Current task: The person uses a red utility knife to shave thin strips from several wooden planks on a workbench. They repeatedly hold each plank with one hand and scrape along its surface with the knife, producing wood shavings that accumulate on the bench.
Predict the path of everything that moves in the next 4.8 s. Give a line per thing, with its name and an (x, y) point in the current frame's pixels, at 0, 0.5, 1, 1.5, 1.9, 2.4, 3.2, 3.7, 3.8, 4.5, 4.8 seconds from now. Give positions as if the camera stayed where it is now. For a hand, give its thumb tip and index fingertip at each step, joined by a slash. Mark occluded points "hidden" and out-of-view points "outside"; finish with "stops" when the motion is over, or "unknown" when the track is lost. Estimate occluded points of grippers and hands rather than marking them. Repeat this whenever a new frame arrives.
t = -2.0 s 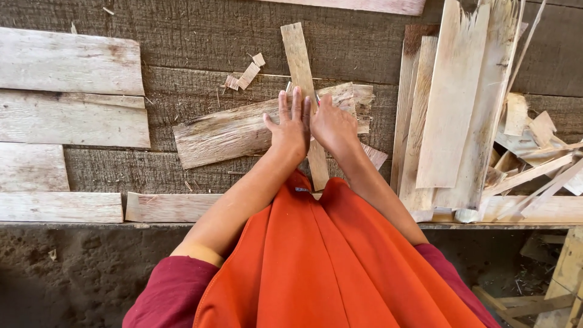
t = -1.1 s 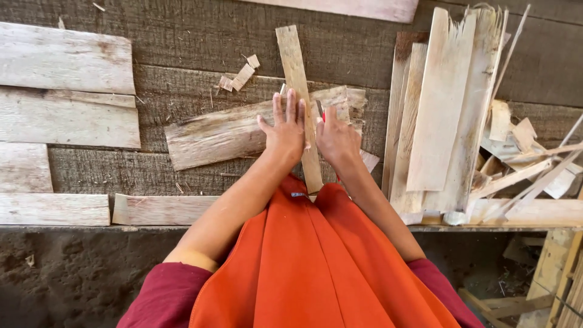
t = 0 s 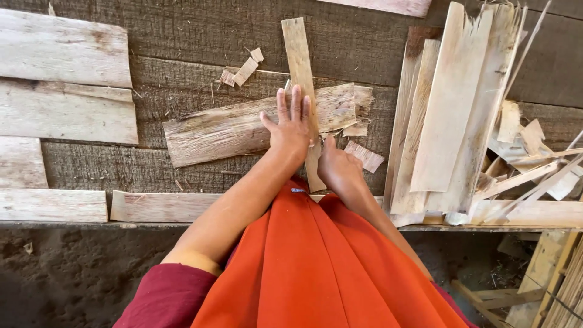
red utility knife: (322, 144) (321, 106) (321, 125) (323, 147) (326, 141) (319, 102) (322, 144) (372, 127) (373, 126) (382, 117) (374, 129)
wide brown-streaked veneer plank: (257, 126) (256, 128) (255, 129) (256, 126) (257, 126) (256, 127) (258, 126) (255, 126) (255, 127) (238, 133) (240, 133)
square veneer offcut: hidden hidden hidden hidden hidden hidden hidden (338, 106) (337, 108) (339, 104) (373, 75)
right hand: (325, 156)/(326, 156) (318, 114)/(322, 112) (306, 110)/(314, 110) (324, 160)/(328, 154) (326, 149)/(330, 150) (313, 106)/(317, 105) (324, 157)/(326, 153) (364, 131)/(375, 123) (356, 114)/(361, 103) (347, 103)/(354, 94) (372, 134)/(389, 124)

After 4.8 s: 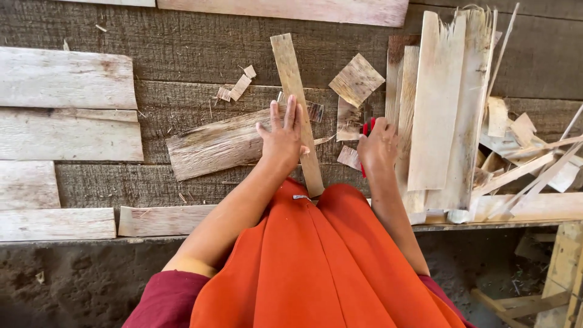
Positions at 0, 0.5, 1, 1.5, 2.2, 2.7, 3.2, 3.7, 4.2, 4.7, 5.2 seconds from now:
red utility knife: (365, 132) (322, 123) (315, 118) (314, 135) (327, 108) (330, 124) (325, 132) (331, 142) (324, 150) (334, 153) (331, 154)
narrow wooden straightedge: (299, 115) (299, 117) (297, 116) (297, 116) (299, 114) (333, 113) (343, 124) stops
wide brown-streaked veneer plank: (237, 144) (236, 143) (234, 144) (234, 145) (232, 145) (240, 143) (241, 140) (249, 90) (229, 86) (256, 93) (246, 85)
left hand: (306, 151)/(299, 109) (302, 151)/(298, 109) (300, 150)/(297, 109) (303, 150)/(297, 109) (298, 142)/(282, 92) (297, 140)/(287, 108) (305, 131)/(309, 114) (284, 132)/(273, 120) (265, 127)/(255, 116) (275, 122)/(272, 113) (276, 124)/(271, 114)
right hand: (363, 137)/(379, 127) (314, 134)/(323, 130) (309, 133)/(320, 124) (310, 150)/(317, 145) (317, 118)/(324, 114) (305, 131)/(335, 119) (313, 137)/(317, 132) (317, 136)/(327, 131) (305, 151)/(312, 143) (312, 157)/(326, 143) (312, 157)/(325, 147)

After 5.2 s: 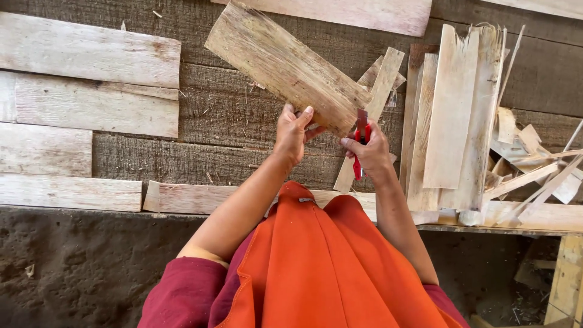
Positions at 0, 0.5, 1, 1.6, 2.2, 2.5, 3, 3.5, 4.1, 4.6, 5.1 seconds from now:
red utility knife: (361, 138) (367, 135) (365, 131) (362, 133) (362, 134) (338, 135) (339, 136) (343, 141) (337, 139) (330, 136) (325, 136)
wide brown-streaked veneer plank: (287, 69) (279, 56) (323, 85) (296, 103) (303, 95) (305, 97) (302, 111) (307, 111) (293, 103) (287, 111) (294, 99)
left hand: (310, 108)/(304, 101) (307, 97)/(299, 85) (316, 125)/(307, 103) (271, 119)/(272, 100) (281, 121)/(279, 107) (294, 133)/(290, 119) (294, 140)/(292, 140) (295, 140)/(296, 140) (272, 137)/(276, 127) (282, 147)/(279, 138) (257, 141)/(259, 124)
right hand: (343, 140)/(355, 132) (349, 132)/(363, 128) (349, 126)/(356, 118) (347, 143)/(363, 134) (347, 137)/(364, 131) (324, 138)/(330, 130) (328, 142)/(332, 133) (331, 143)/(336, 135) (322, 134)/(326, 126) (313, 145)/(322, 135) (311, 132)/(317, 126)

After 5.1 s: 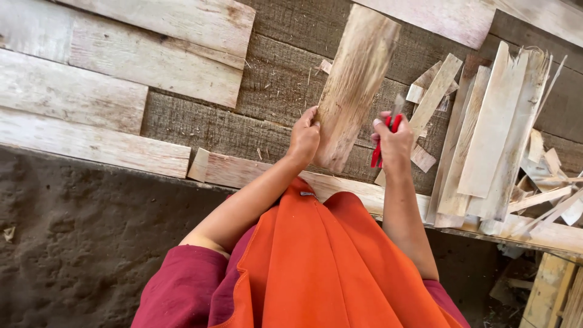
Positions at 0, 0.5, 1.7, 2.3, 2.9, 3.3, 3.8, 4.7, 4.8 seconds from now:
red utility knife: (389, 128) (403, 127) (237, 142) (202, 141) (206, 140) (214, 140) (230, 137) (297, 105) (308, 104)
wide brown-streaked veneer plank: (353, 89) (323, 124) (322, 125) (322, 125) (322, 125) (322, 125) (322, 125) (308, 129) (289, 123)
long pale veneer strip: (246, 174) (246, 174) (318, 185) (308, 182) (316, 181) (324, 184) (320, 181) stops
left hand: (316, 125)/(318, 108) (289, 114)/(298, 110) (191, 159)/(191, 133) (196, 175)/(184, 153) (194, 172)/(187, 147) (192, 170)/(189, 144) (197, 167)/(189, 139) (242, 126)/(242, 108) (212, 120)/(207, 99)
right hand: (376, 122)/(380, 117) (387, 120)/(394, 114) (232, 147)/(236, 143) (197, 150)/(206, 147) (204, 151)/(206, 146) (207, 158)/(208, 144) (223, 149)/(224, 139) (287, 123)/(291, 113) (300, 121)/(305, 111)

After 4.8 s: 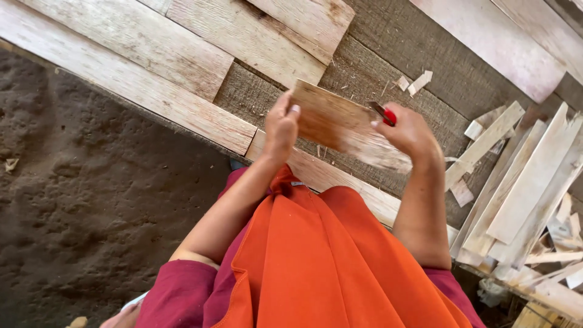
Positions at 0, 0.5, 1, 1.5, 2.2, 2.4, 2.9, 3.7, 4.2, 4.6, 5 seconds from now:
red utility knife: (387, 116) (362, 124) (358, 124) (359, 125) (356, 124) (356, 124) (349, 113) (357, 126) (354, 137) (357, 137) (357, 141)
wide brown-streaked veneer plank: (353, 128) (300, 115) (296, 116) (296, 117) (294, 116) (294, 116) (292, 115) (287, 116) stops
left hand: (297, 107)/(296, 86) (315, 131)/(306, 101) (314, 144)/(304, 110) (309, 137)/(302, 106) (307, 134)/(299, 102) (307, 133)/(300, 102) (303, 131)/(301, 100) (301, 131)/(297, 99) (301, 129)/(305, 103) (299, 129)/(310, 98) (297, 131)/(313, 98)
right hand: (375, 130)/(380, 121) (349, 131)/(349, 121) (347, 132)/(348, 123) (347, 133)/(349, 125) (343, 131)/(345, 123) (345, 133)/(347, 124) (342, 131)/(348, 124) (344, 143)/(355, 131) (336, 149)/(355, 131) (340, 151)/(354, 135) (341, 149)/(358, 138)

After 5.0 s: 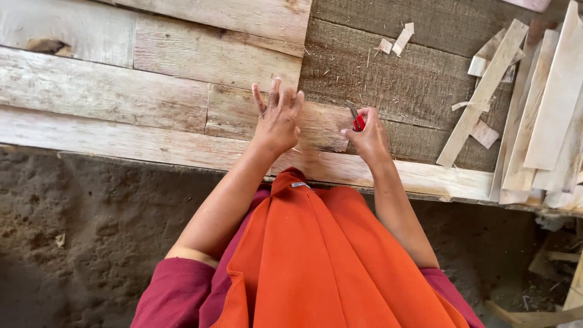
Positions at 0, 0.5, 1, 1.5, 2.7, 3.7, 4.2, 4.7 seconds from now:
red utility knife: (358, 122) (371, 136) (465, 129) (507, 129) (425, 151) (424, 146) (463, 126) (497, 128)
narrow wooden straightedge: (484, 93) (484, 93) (490, 91) (521, 76) (425, 77) (428, 79) (424, 88) (420, 88)
wide brown-streaked veneer plank: (279, 118) (285, 118) (345, 114) (392, 102) (402, 91) (402, 92) (399, 93) (395, 94)
left hand: (296, 133)/(300, 95) (304, 119)/(309, 100) (367, 96)/(369, 93) (413, 83)/(411, 83) (428, 112)/(430, 82) (428, 116)/(433, 82) (427, 116)/(432, 83) (417, 123)/(428, 83)
right hand: (344, 136)/(358, 118) (357, 126)/(366, 120) (450, 127)/(467, 125) (485, 128)/(501, 112) (411, 147)/(428, 124) (410, 146)/(427, 122) (449, 128)/(458, 122) (504, 108)/(497, 109)

